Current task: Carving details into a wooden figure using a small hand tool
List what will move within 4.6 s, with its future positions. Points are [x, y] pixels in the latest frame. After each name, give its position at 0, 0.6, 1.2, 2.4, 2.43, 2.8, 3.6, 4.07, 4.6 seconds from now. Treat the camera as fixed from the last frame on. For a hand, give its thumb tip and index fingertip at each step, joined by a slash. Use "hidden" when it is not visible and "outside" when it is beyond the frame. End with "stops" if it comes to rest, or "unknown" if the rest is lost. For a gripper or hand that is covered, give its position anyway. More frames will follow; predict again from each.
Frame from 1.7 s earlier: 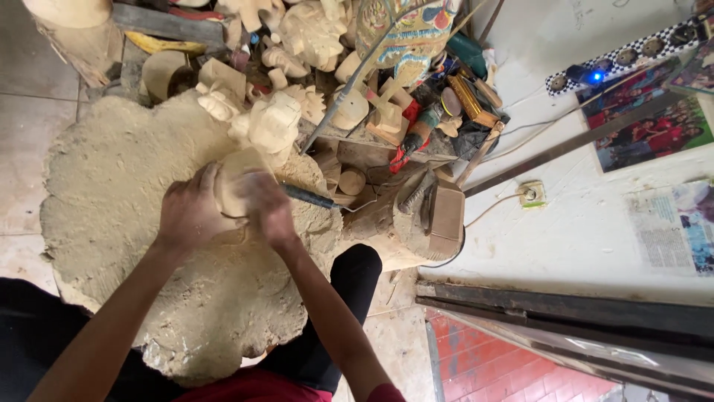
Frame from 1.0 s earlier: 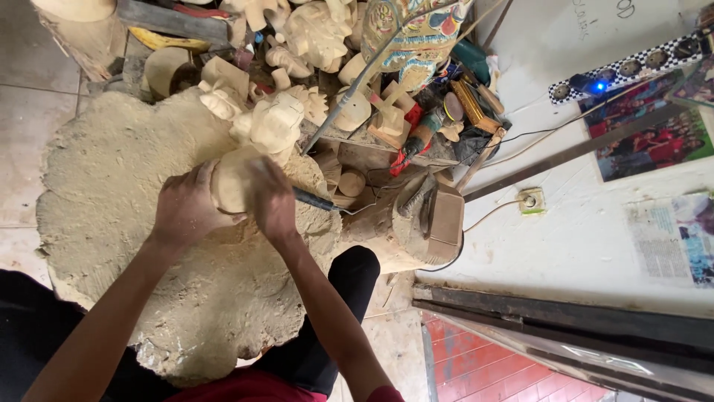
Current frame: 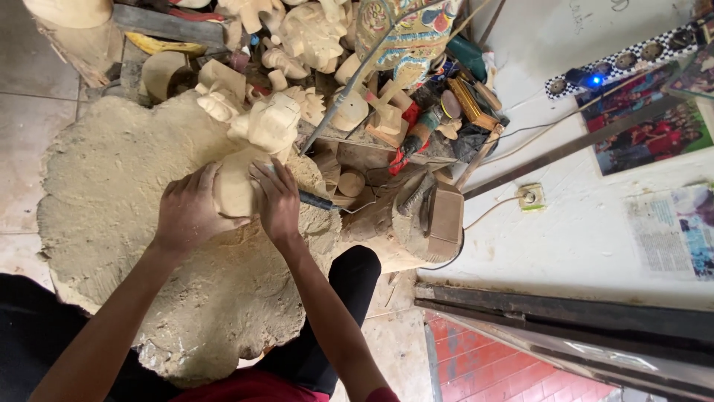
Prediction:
small blue-white sandpaper piece: hidden [251, 195] [256, 191] [267, 161] [264, 157] [243, 180] [257, 174] [264, 172] [273, 168]
left hand: [241, 220]/[219, 162] [243, 212]/[220, 156] [252, 209]/[227, 150] [250, 210]/[227, 151] [247, 210]/[226, 150] [245, 210]/[225, 146] [250, 210]/[224, 148] stops
right hand: [253, 180]/[250, 169] [244, 207]/[238, 194] [251, 202]/[244, 190] [261, 173]/[255, 162] [254, 180]/[250, 168] [231, 204]/[225, 186] [245, 188]/[239, 179] [255, 188]/[249, 173] [258, 180]/[255, 165]

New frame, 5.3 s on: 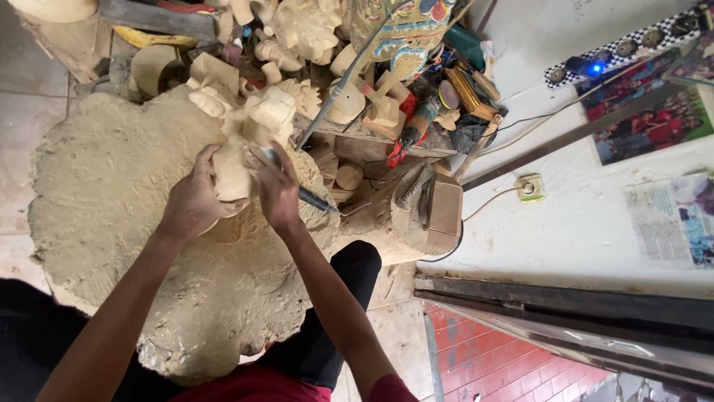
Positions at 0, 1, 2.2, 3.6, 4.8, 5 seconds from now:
pale wooden figure with half-round base: [232, 176] [231, 175] [237, 162] stops
small blue-white sandpaper piece: [263, 156] [247, 177] hidden hidden hidden hidden
left hand: [246, 206]/[220, 144] [244, 210]/[218, 141] [251, 196]/[214, 139] [213, 147]/[221, 145] [208, 154]/[218, 147] [226, 151]/[235, 152]
right hand: [248, 168]/[247, 162] [239, 193]/[231, 183] [288, 159]/[278, 141] [250, 178]/[236, 172] [245, 183]/[221, 174] [241, 167]/[231, 160]

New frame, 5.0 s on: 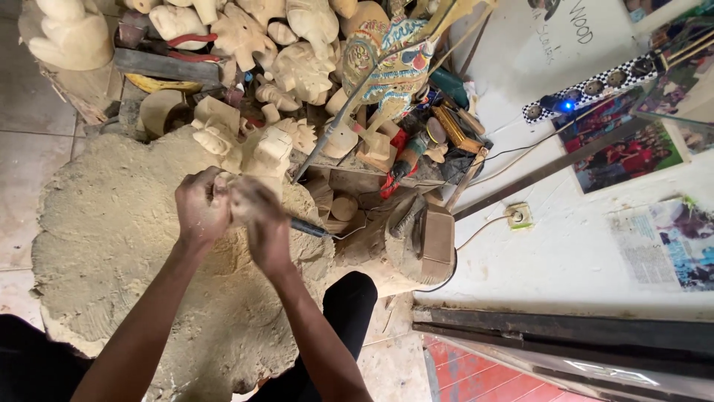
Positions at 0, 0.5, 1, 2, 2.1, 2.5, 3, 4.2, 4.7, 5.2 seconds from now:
small blue-white sandpaper piece: hidden hidden hidden [273, 195] [250, 202] [266, 191] [239, 205] [262, 191] [257, 190] [236, 188]
left hand: [227, 184]/[236, 185] [217, 183]/[227, 178] [215, 186]/[227, 179] [232, 186]/[237, 180] [225, 187]/[231, 181] [211, 185]/[224, 177] [227, 183]/[234, 181] [218, 187]/[230, 179] [195, 176]/[202, 161] [244, 219]/[231, 163]
right hand: [242, 199]/[232, 192] [273, 193]/[268, 185] [255, 203]/[243, 205] [275, 207]/[266, 198] [249, 222]/[239, 214] [266, 209]/[251, 205] [245, 225]/[232, 223] [260, 208]/[248, 203] [259, 207]/[250, 201] [242, 210]/[229, 204]

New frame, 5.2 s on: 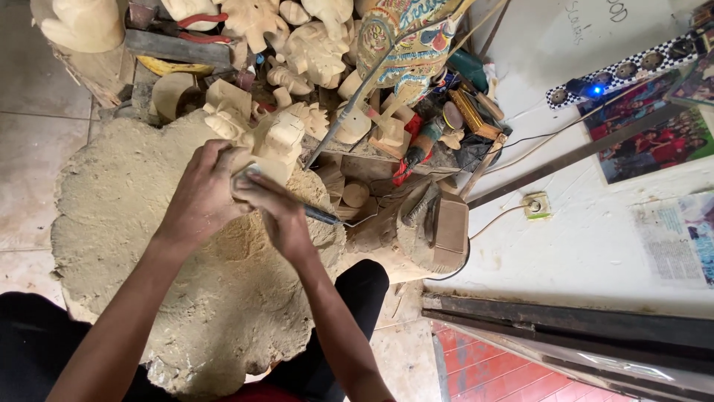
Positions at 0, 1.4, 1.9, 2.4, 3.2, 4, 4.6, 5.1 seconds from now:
pale wooden figure with half-round base: [245, 174] [254, 176] [253, 176] [241, 184] [247, 210] [245, 211] [255, 206] [261, 202]
small blue-white sandpaper piece: [247, 175] [253, 179] [253, 180] [279, 182] [277, 202] [270, 187] [299, 212] hidden
left hand: [256, 207]/[242, 150] [258, 209]/[251, 156] [257, 205]/[246, 152] [252, 233]/[209, 154] [245, 245]/[238, 182] [250, 244]/[230, 188] [254, 237]/[228, 182] [276, 223]/[229, 167]
right hand: [253, 198]/[240, 192] [249, 202]/[236, 198] [252, 204]/[239, 200] [282, 196]/[274, 189] [273, 215]/[266, 208] [259, 200]/[256, 197] [306, 189]/[296, 175] [300, 187]/[292, 170]

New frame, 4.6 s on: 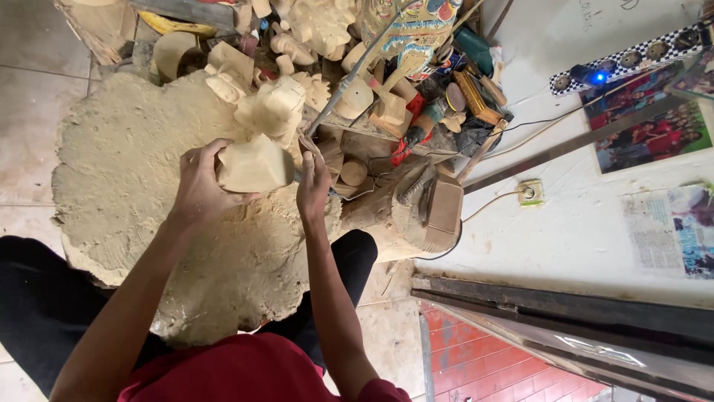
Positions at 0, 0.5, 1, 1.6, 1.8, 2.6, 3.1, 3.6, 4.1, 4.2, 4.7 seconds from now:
pale wooden figure with half-round base: [254, 168] [260, 162] [266, 155] [244, 159] [242, 159] [226, 142] [223, 137] [238, 165] stops
small blue-white sandpaper piece: [297, 175] hidden hidden [258, 150] [271, 146] [272, 198] stops
black corded rotary carving tool: [319, 177] [319, 177] [319, 177] [319, 177] [319, 177] [319, 177] [295, 173] [310, 170] [295, 160] [294, 162] [277, 158]
left hand: [252, 199]/[229, 142] [274, 184]/[231, 123] [279, 186]/[256, 140] [272, 190]/[247, 134] [259, 193]/[228, 139] [238, 173]/[199, 116] [231, 166]/[193, 111] [243, 161]/[219, 119] [258, 153]/[230, 125] [256, 156]/[226, 126] [258, 189]/[240, 116]
right hand: [305, 153]/[296, 139] [300, 150]/[293, 134] [237, 170]/[230, 158] [253, 163]/[245, 158] [262, 157]/[255, 149] [301, 177]/[305, 168] [295, 189]/[305, 173] [307, 186]/[313, 172] [292, 178]/[301, 151] [297, 191]/[301, 162] [288, 188]/[292, 151]

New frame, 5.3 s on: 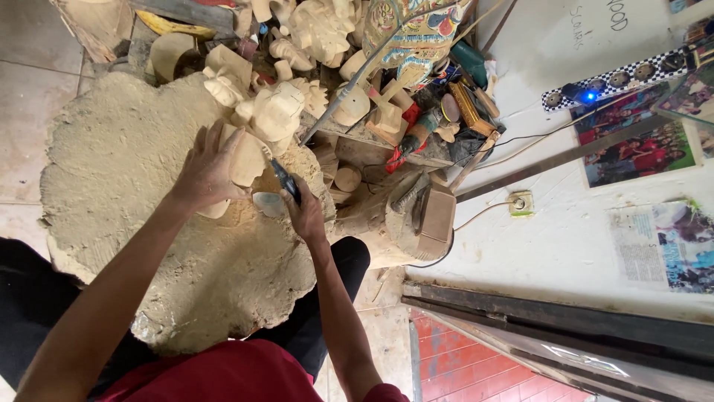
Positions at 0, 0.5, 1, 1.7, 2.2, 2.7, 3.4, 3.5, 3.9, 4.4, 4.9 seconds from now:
right hand: [279, 191]/[287, 175] [273, 186]/[282, 173] [267, 184]/[277, 180] [268, 183]/[276, 176] [270, 181]/[279, 173] [275, 179]/[283, 169] [275, 181]/[280, 165] [275, 181]/[279, 166] [267, 179]/[275, 172] [274, 175]/[278, 168] [275, 173]/[280, 167]

